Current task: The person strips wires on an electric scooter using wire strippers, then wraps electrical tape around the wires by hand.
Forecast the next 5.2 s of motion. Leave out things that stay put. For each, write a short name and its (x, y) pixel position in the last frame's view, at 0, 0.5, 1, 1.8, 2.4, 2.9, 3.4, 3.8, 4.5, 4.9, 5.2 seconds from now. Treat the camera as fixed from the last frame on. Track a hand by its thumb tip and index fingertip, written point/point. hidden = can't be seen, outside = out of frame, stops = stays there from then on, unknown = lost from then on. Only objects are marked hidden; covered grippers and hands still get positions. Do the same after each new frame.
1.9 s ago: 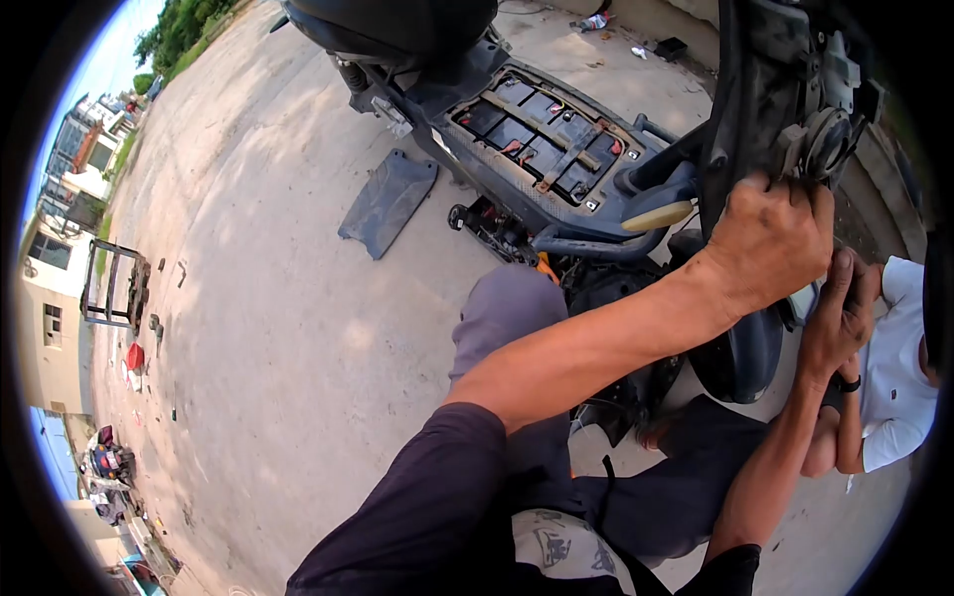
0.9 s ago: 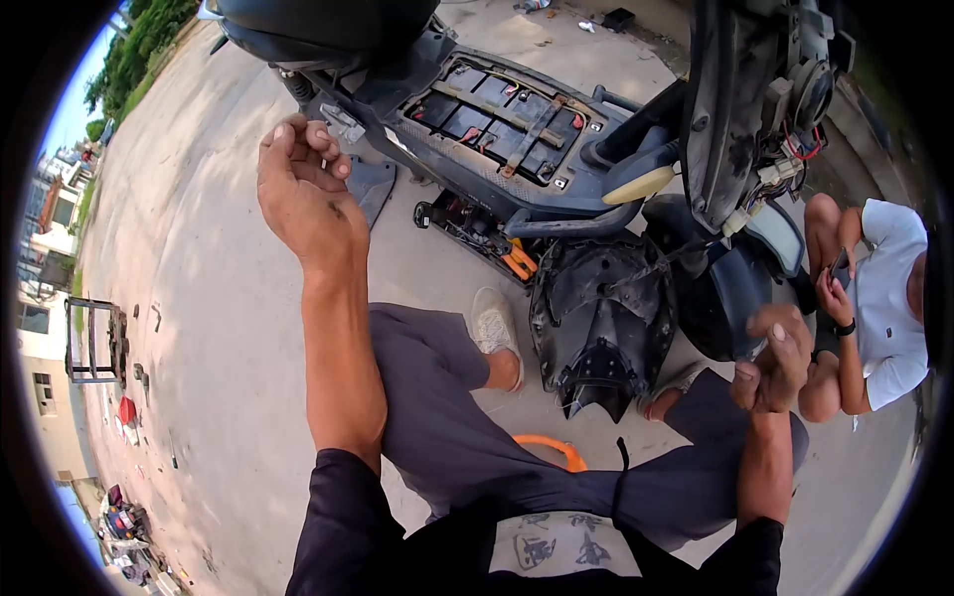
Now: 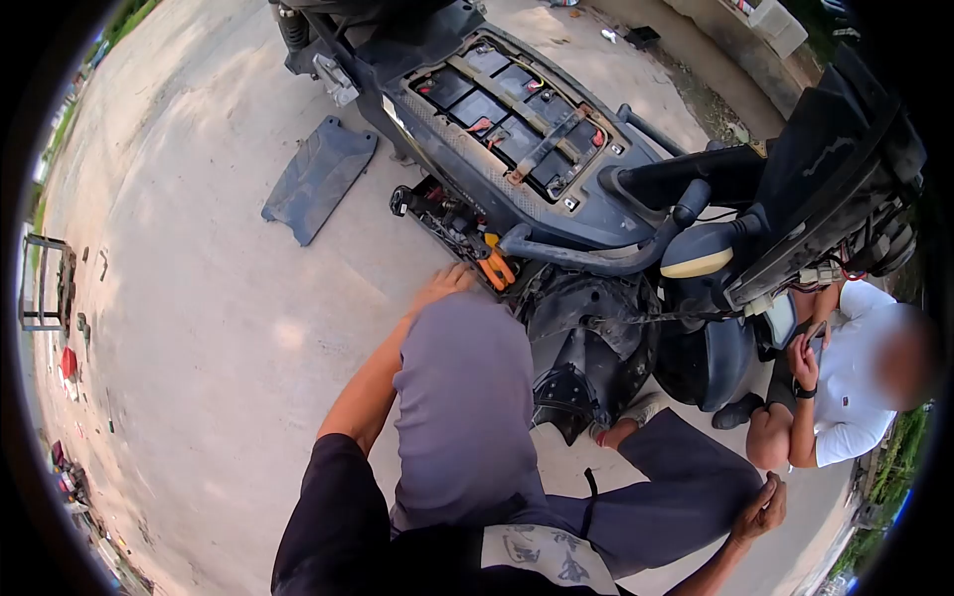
black electrical tape roll: hidden hidden hidden hidden hidden hidden (461, 253) (807, 485) (785, 415) (763, 407) (758, 409)
black tool tray: (462, 234) (451, 226) (450, 243) (466, 257) (466, 251) (453, 250) stops
orange-handled wire strippers: (495, 264) (495, 264) (495, 264) (495, 264) (495, 264) (485, 273) (493, 326) hidden hidden hidden hidden
left hand: (469, 295)/(473, 272) (485, 290)/(483, 280) (480, 321)/(481, 309) (455, 267)/(451, 231) (452, 254)/(448, 223) (506, 312)/(510, 308) (464, 282)/(440, 222) (789, 520)/(819, 459) (770, 423)/(792, 415) (743, 408)/(768, 412) (736, 407)/(757, 410)
right hand: (774, 482)/(771, 475) (771, 501)/(759, 499) (770, 501)/(758, 497) (769, 502)/(758, 501) (771, 497)/(761, 499) (771, 493)/(758, 499) (763, 505)/(770, 493) (750, 514)/(795, 506) (758, 436)/(780, 432) (738, 431)/(764, 428) (740, 437)/(756, 426)

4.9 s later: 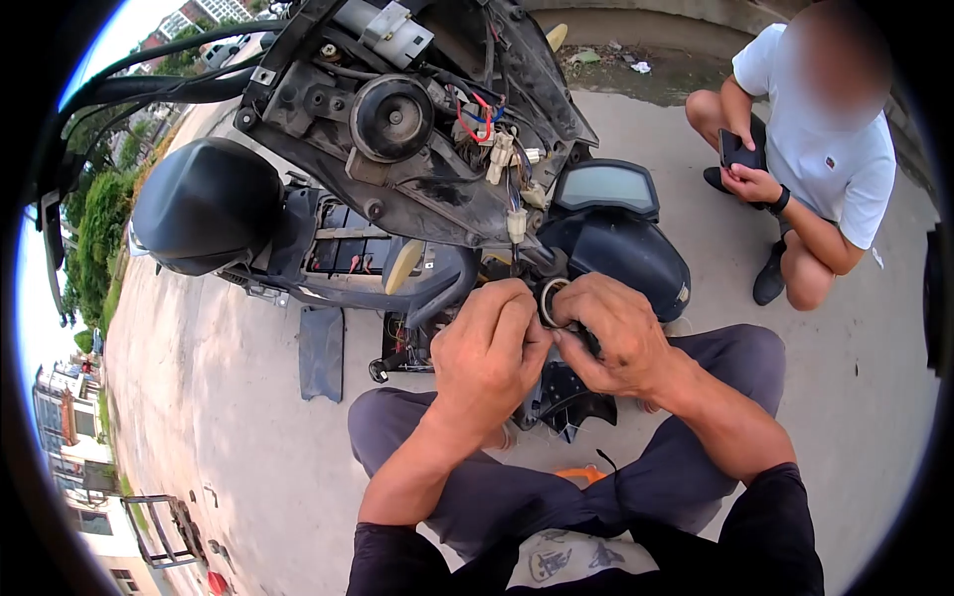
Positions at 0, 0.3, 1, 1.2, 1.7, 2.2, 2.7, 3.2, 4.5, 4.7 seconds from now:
black electrical tape roll: (550, 302) (534, 311) (552, 299) (550, 300) (553, 293) (557, 292) (559, 288) (561, 286) (549, 291) (552, 280)
left hand: (527, 320)/(530, 308) (508, 327)/(503, 318) (544, 324)/(534, 290) (552, 327)/(539, 298) (552, 322)/(538, 297) (560, 321)/(545, 300) (563, 317)/(547, 297) (554, 313)/(547, 301) (521, 313)/(519, 302) (525, 312)/(520, 299)
right hand: (564, 338)/(567, 319) (545, 345)/(552, 324) (552, 333)/(564, 310) (557, 331)/(561, 311) unknown

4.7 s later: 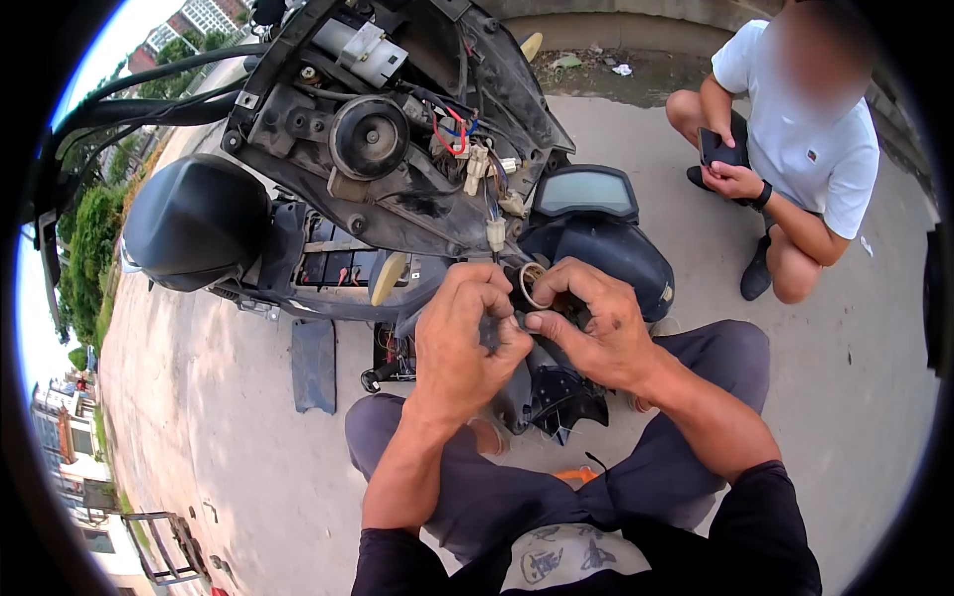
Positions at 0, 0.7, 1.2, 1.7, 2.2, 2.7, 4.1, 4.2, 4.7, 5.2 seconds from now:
black electrical tape roll: (529, 286) (473, 238) (509, 157) (506, 150) (491, 179) (479, 180) (482, 65) (526, 62) (512, 74) (470, 70)
red and blue scooter wires: (452, 131) (452, 131) (461, 125) (471, 127) (449, 131) (438, 125) (501, 72) (505, 75) (528, 95) (468, 114)
left hand: (505, 318)/(498, 306) (424, 264)/(406, 258) (497, 175)/(489, 163) (479, 167)/(472, 164) (473, 206)/(459, 168) (424, 202)/(425, 187) (437, 61)/(426, 40) (483, 55)/(466, 32) (527, 68)/(507, 52) (460, 78)/(471, 65)
right hand: (537, 322)/(545, 300) (546, 213)/(538, 177) (477, 123)/(467, 105) (489, 107)/(483, 102) (458, 142)/(468, 134) (461, 135)/(461, 125) (524, 46)/(510, 17) (523, 63)/(497, 10) (560, 84)/(537, 79) (495, 108)/(491, 109)

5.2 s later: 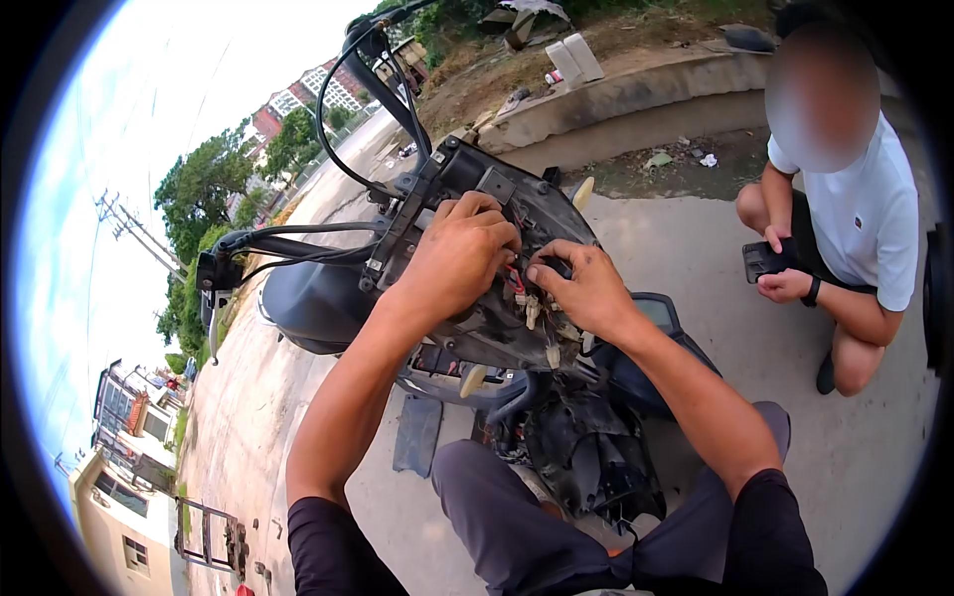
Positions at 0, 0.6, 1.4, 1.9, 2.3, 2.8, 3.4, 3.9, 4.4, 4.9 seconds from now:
black electrical tape roll: (510, 250) (507, 242) (504, 231) hidden hidden hidden hidden hidden hidden hidden
red and blue scooter wires: (517, 276) (516, 267) (510, 261) (517, 263) (520, 272) (511, 279) (506, 281) (505, 277) (508, 279) (498, 277)
left hand: (504, 257)/(510, 247) (501, 263)/(510, 248) (488, 234)/(495, 229) (491, 242)/(497, 231) (519, 282)/(511, 268) (505, 298)/(497, 299) (498, 296)/(488, 294) (491, 290)/(484, 297) (496, 294)/(489, 291) (532, 306)/(512, 279)

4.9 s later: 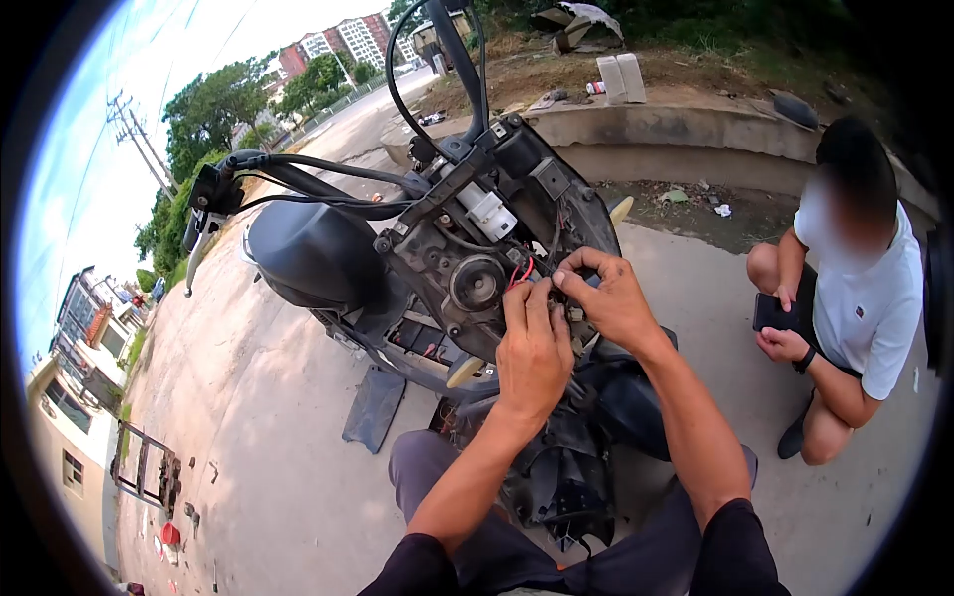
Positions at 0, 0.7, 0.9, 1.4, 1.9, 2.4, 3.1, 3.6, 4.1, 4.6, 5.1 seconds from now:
left hand: (556, 312)/(545, 280) (567, 292)/(563, 266) (567, 297)/(566, 287) (547, 296)/(543, 300) (549, 302)/(529, 281) (545, 310)/(520, 292) (547, 317)/(526, 283) (541, 306)/(536, 283) (548, 285)/(546, 283) stops
right hand: (558, 274)/(563, 279) (564, 308)/(560, 236) (559, 318)/(553, 248) (559, 312)/(562, 287) (567, 280)/(567, 282) (552, 284)/(560, 279) (547, 285)/(556, 284) (546, 285)/(549, 288) (563, 285)/(570, 282) (565, 280)/(570, 270) (563, 282)/(564, 269)

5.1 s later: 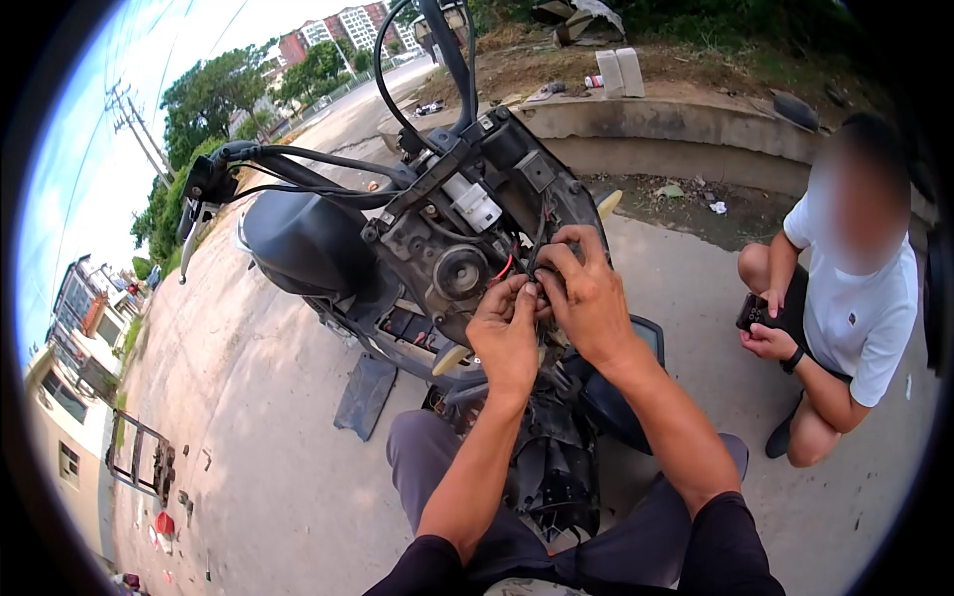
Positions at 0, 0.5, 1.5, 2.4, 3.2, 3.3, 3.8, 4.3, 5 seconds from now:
red and blue scooter wires: (511, 268) (511, 270) (510, 256) (511, 254) stops
left hand: (529, 283)/(527, 278) (530, 305)/(531, 280) (523, 278)/(521, 258) (542, 279)/(529, 265) (537, 270)/(522, 273) (537, 267)/(522, 270) (535, 272)/(509, 245) (526, 267)/(515, 248) (524, 268)/(514, 251)
right hand: (545, 273)/(547, 260) (544, 280)/(541, 274) (539, 267)/(542, 258) (544, 256)/(544, 250) (539, 260)/(540, 249) (538, 263)/(538, 251) (533, 268)/(535, 255) (542, 252)/(550, 240) (533, 266)/(541, 255)

